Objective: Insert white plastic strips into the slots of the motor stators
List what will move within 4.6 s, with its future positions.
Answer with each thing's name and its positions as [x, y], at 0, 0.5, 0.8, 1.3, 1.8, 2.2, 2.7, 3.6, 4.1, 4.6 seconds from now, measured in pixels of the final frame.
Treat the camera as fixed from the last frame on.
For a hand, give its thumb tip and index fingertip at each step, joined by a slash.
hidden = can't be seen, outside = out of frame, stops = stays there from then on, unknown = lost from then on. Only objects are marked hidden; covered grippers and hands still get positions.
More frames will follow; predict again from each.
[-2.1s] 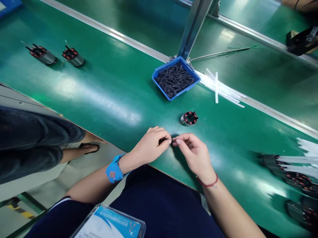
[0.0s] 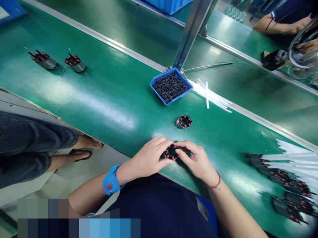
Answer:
motor stator with copper windings: [171, 153] [184, 132] [181, 132] stops
motor stator with copper windings: [76, 63] [76, 63] [71, 63] [115, 95] [144, 129] [157, 140] [157, 140] [157, 140] [167, 144] [177, 147]
left hand: [173, 160]/[176, 147] [179, 135]/[179, 113] [87, 73]/[71, 60] [117, 101]/[115, 104] [145, 127]/[145, 124] [144, 97]/[137, 97] [161, 81]/[160, 84] [164, 110]/[163, 110] [178, 148]/[177, 150] [181, 152]/[182, 156]
right hand: [176, 151]/[172, 146] [202, 109]/[198, 101] [158, 85]/[155, 82] [165, 82]/[163, 85] [177, 129]/[175, 131] [190, 155]/[187, 156] [197, 160]/[193, 161] [194, 163]/[190, 164] [189, 152]/[187, 150] [192, 155]/[191, 155]

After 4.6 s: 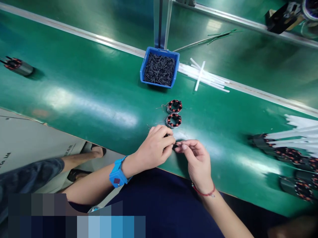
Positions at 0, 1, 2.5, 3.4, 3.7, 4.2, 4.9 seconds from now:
motor stator with copper windings: [167, 138] [166, 143] [192, 127] [188, 114] stops
motor stator with copper windings: [20, 67] [20, 67] [20, 67] [20, 67] [20, 67] [108, 96] [167, 132]
motor stator with copper windings: hidden [16, 65] [16, 65] outside [28, 61] [108, 106] [175, 153]
left hand: [171, 143]/[173, 147] [169, 151]/[170, 136] [150, 126]/[153, 114] [18, 59]/[13, 60] [45, 61]/[49, 70] [107, 101]/[108, 98] [173, 158]/[176, 148]
right hand: [183, 145]/[182, 144] [180, 147]/[176, 140] [186, 131]/[192, 117] [152, 65]/[154, 68] [149, 59]/[150, 65] [217, 114]/[212, 114] [196, 145]/[191, 142]

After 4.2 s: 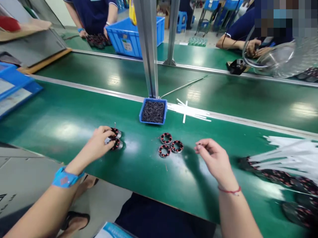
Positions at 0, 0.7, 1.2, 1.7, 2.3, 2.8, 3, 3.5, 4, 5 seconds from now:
motor stator with copper windings: [116, 134] [162, 164] [162, 164] [162, 164] [162, 164] [162, 164] [162, 164] [162, 164] [162, 164] [150, 169]
motor stator with copper windings: [116, 144] [168, 183] hidden hidden hidden [172, 187] [175, 193] [191, 197] [196, 187] [193, 185]
left hand: [115, 140]/[116, 137] [170, 189]/[172, 179] [179, 190]/[181, 184] [181, 185]/[181, 186] [182, 186]/[182, 186] [174, 196]/[168, 176] [178, 202]/[172, 184] [192, 205]/[189, 189] [197, 198]/[195, 180] [154, 171]/[156, 166]
right hand: [198, 147]/[195, 147] [188, 175]/[184, 171] [191, 188]/[189, 184] [190, 187]/[188, 184] [185, 185]/[180, 180] [180, 185]/[180, 185] [185, 192]/[180, 190] [202, 200]/[194, 190] [207, 183]/[202, 175] [150, 114]/[150, 116]

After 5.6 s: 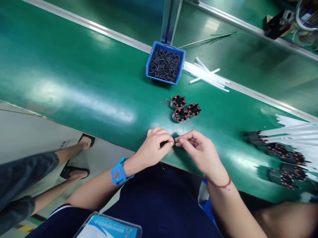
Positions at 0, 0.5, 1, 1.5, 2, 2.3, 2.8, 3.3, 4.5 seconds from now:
motor stator with copper windings: [164, 143] [164, 142] [165, 142] [164, 146] [172, 156] [181, 163] [187, 157] [179, 152] [180, 151]
left hand: [172, 142]/[173, 147] [172, 142]/[172, 147] [172, 140]/[172, 146] [165, 152]/[165, 138] [174, 167]/[179, 148] [181, 173]/[187, 155] [186, 166]/[194, 152] [177, 160]/[178, 157] [176, 159]/[181, 156]
right hand: [180, 140]/[178, 141] [178, 142]/[175, 144] [177, 141]/[173, 142] [173, 138]/[170, 143] [185, 157]/[177, 155] [194, 162]/[186, 161] [210, 148]/[205, 142] [203, 78]/[199, 79] [216, 86]/[214, 88]

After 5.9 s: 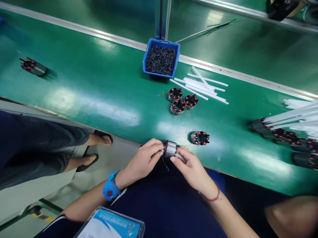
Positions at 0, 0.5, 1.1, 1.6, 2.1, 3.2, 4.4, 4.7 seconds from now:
motor stator with copper windings: [170, 149] [167, 147] [166, 146] [166, 136] [163, 141] [166, 141] stops
motor stator with copper windings: [200, 138] [200, 138] [200, 138] [203, 104] hidden hidden [207, 104] [207, 104]
white plastic strip: [180, 157] [179, 156] [174, 156] [183, 152] [184, 155] [188, 155] [187, 164] [185, 167]
white plastic strip: hidden hidden hidden hidden hidden [195, 106] [176, 147] [178, 147]
left hand: [161, 151]/[167, 151] [159, 154]/[164, 155] [165, 153]/[164, 151] [165, 142]/[164, 139] [160, 148]/[159, 148] [161, 145]/[162, 144] [159, 147]/[162, 145] [157, 144]/[162, 145]
right hand: [172, 157]/[169, 158] [171, 153]/[169, 153] [175, 159]/[168, 152] [208, 109]/[207, 102] [163, 59]/[163, 64] [204, 105]/[196, 104] [172, 146]/[169, 149] [168, 147]/[171, 151]

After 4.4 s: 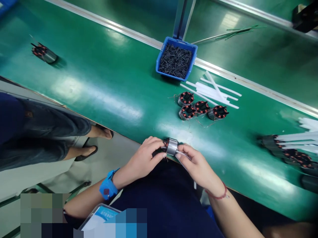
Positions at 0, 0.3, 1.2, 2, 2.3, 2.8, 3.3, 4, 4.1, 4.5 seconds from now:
white plastic strip: [191, 175] [189, 178] [179, 176] [185, 170] [189, 165] [185, 159] hidden hidden hidden hidden
white plastic strip: [182, 154] [183, 155] [179, 156] [189, 171] [196, 168] [189, 161] hidden hidden hidden hidden
white plastic strip: hidden hidden hidden hidden [201, 86] [187, 152] [182, 157] [182, 156] [182, 156] [178, 158]
right hand: [177, 153]/[174, 155] [174, 154]/[175, 157] [173, 155]/[170, 152] [215, 98]/[213, 95] [208, 94]/[205, 93] [198, 157]/[187, 154] [175, 157]/[169, 154] [173, 154]/[173, 158] [173, 155]/[173, 158] [178, 158]/[169, 153]

